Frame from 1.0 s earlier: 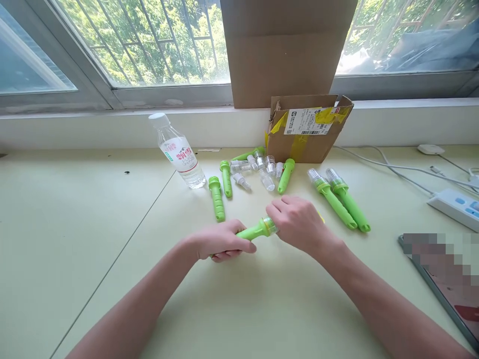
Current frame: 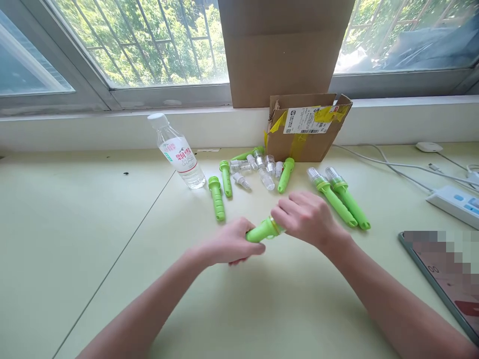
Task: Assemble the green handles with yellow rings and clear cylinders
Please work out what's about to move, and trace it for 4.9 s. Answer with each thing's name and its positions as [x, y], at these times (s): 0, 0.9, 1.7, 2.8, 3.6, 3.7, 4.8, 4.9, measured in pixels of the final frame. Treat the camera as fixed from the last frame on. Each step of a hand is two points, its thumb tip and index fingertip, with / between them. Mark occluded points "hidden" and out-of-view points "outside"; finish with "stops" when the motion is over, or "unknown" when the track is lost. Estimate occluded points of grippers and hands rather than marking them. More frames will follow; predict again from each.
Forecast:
green handle with yellow ring and clear cylinder: [263, 230] [264, 227] [265, 224] [293, 193] [325, 170] [326, 170] [324, 175] [319, 181]
left hand: [261, 247]/[247, 251] [251, 235]/[250, 244] [249, 229]/[248, 236] [265, 233]/[266, 225] stops
right hand: [287, 207]/[288, 218] [292, 216]/[285, 220] [295, 214]/[285, 218] [302, 169]/[302, 176] [324, 157]/[327, 156] [326, 156]/[329, 156] [312, 173]/[320, 162] [309, 179]/[316, 171]

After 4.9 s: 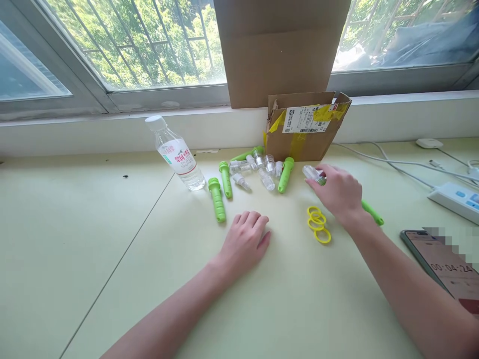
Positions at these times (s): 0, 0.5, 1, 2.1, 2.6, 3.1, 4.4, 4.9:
green handle with yellow ring and clear cylinder: [320, 181] [316, 189] [337, 208] stops
green ribbed handle: [285, 175] [285, 175] [285, 175] [285, 175] [285, 175] [285, 174] [295, 176] [291, 180]
left hand: [265, 232]/[268, 226] [265, 232]/[267, 229] [262, 227]/[265, 232] [265, 228]/[261, 236] stops
right hand: [310, 179]/[316, 171] [308, 184]/[312, 181] [292, 190]/[290, 191] [291, 196]/[288, 198] [289, 197]/[285, 194] [283, 202]/[281, 192] [285, 200]/[279, 191] [289, 196]/[284, 190]

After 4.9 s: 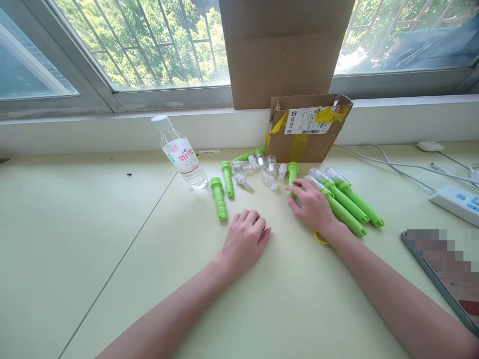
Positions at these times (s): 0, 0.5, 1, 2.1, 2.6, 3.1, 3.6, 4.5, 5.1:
green ribbed handle: [293, 179] [291, 181] [293, 183] [278, 179] [251, 202] [229, 211] [240, 214] [249, 211] [250, 211]
left hand: [265, 228]/[262, 233] [265, 227]/[262, 233] [265, 228]/[262, 233] [266, 226]/[263, 229] [250, 201]/[256, 210] [236, 201]/[241, 210] [253, 205]/[246, 221] [260, 211]/[251, 222] [260, 212]/[250, 223]
right hand: [290, 196]/[285, 189] [287, 198]/[284, 192] [287, 199]/[286, 196] [295, 198]/[282, 195] [272, 218]/[268, 220] [270, 225]/[270, 231] [277, 215]/[271, 220] [288, 203]/[281, 203] [311, 207]/[304, 206]

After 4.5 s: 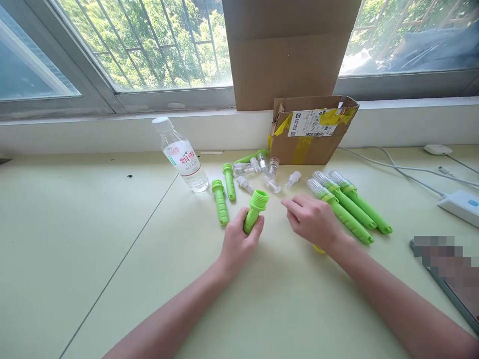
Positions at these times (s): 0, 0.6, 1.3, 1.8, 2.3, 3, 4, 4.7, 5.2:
green ribbed handle: [252, 216] [253, 216] [253, 216] [259, 221] stops
yellow ring: [316, 218] [315, 220] [300, 212] [289, 201] [281, 203] [282, 200] [281, 204] stops
left hand: [263, 217]/[254, 228] [263, 218]/[253, 229] [263, 219]/[254, 229] [263, 225]/[260, 224] [267, 226]/[262, 229] stops
right hand: [292, 208]/[285, 208] [316, 213]/[308, 211] [303, 210]/[297, 214] [286, 198]/[291, 203] [281, 201]/[280, 208] [278, 209]/[282, 208] [276, 212]/[283, 211] [278, 206]/[281, 212] [279, 207]/[279, 203]

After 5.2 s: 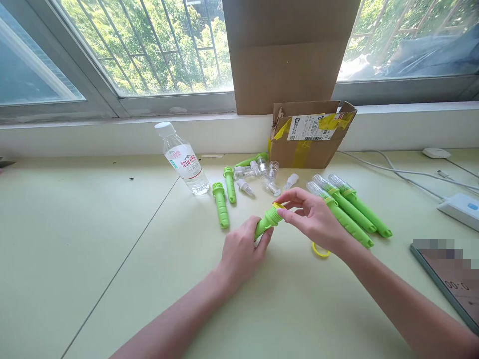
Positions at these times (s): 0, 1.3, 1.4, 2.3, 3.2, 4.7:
right hand: [279, 211]/[279, 207] [273, 222]/[276, 211] [274, 222]/[278, 213] [273, 219]/[280, 215] [269, 227]/[284, 216] [269, 227]/[288, 222]

